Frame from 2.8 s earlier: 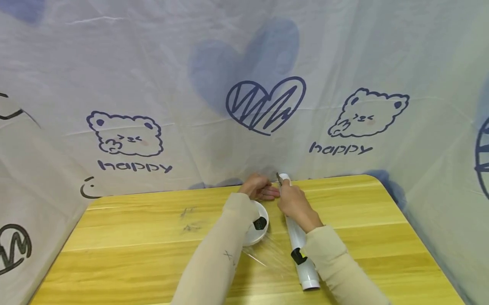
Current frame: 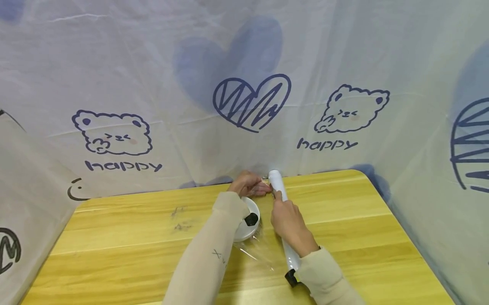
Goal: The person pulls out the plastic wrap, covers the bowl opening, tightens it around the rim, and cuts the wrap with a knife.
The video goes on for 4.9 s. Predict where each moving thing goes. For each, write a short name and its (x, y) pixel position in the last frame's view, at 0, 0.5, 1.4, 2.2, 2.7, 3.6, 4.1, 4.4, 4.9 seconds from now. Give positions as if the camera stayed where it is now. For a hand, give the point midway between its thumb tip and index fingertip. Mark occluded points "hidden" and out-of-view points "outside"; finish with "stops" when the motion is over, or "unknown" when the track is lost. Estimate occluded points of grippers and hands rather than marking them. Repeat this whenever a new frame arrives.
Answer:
gray and white utility knife: (273, 191) (274, 196) (276, 212) (280, 226) (283, 242) (288, 265) (291, 288) (301, 265) (321, 224)
left hand: (262, 182) (262, 183) (262, 181) (262, 180) (263, 181) (263, 179) (263, 180) (262, 179) (244, 177)
right hand: (273, 199) (274, 203) (277, 214) (280, 229) (284, 241) (290, 269) (282, 291) unknown

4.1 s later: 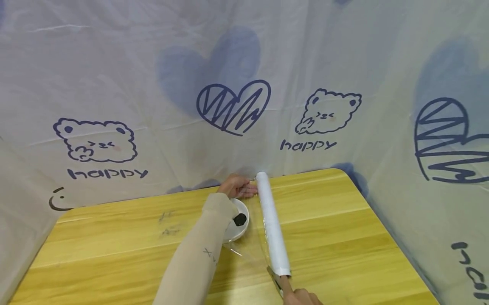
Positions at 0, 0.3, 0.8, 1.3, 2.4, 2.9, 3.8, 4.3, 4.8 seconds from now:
gray and white utility knife: (277, 283) (286, 261) (302, 220) (302, 199) (312, 209) (316, 209) (317, 213) stops
white bowl: (236, 220) (236, 220) (236, 220) (223, 222) stops
clear sheet of plastic wrap: (251, 229) (249, 227) (241, 224) (239, 225) (239, 225) (239, 225) (237, 225) stops
left hand: (250, 182) (249, 180) (230, 179) (209, 210) (214, 221) stops

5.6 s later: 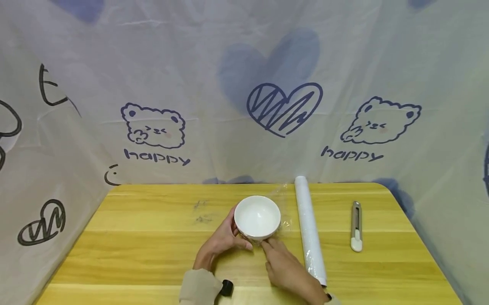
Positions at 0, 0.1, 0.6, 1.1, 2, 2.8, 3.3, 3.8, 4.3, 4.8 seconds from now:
roll of plastic wrap: (309, 230) (309, 230) (309, 230) (318, 228) (323, 229) stops
right hand: (261, 246) (261, 246) (274, 246) (287, 224) (286, 223) (283, 222) (275, 234) (268, 238) (274, 230) (286, 214)

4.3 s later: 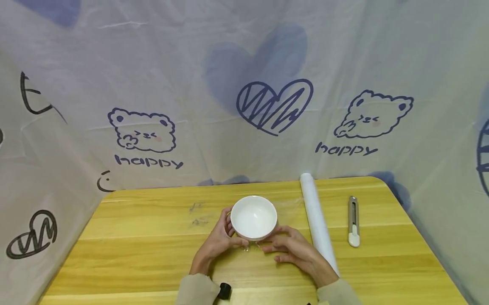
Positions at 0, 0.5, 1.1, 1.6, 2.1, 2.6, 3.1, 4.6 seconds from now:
right hand: (270, 230) (282, 213) (284, 216) (271, 225) (267, 231) (261, 234) (264, 242) (276, 227)

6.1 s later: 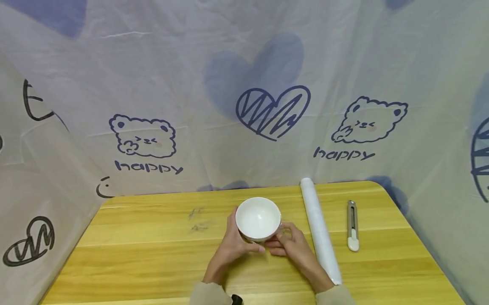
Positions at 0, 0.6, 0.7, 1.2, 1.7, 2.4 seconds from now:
right hand: (273, 225) (281, 230) (282, 232) (277, 237) (272, 228) (275, 232)

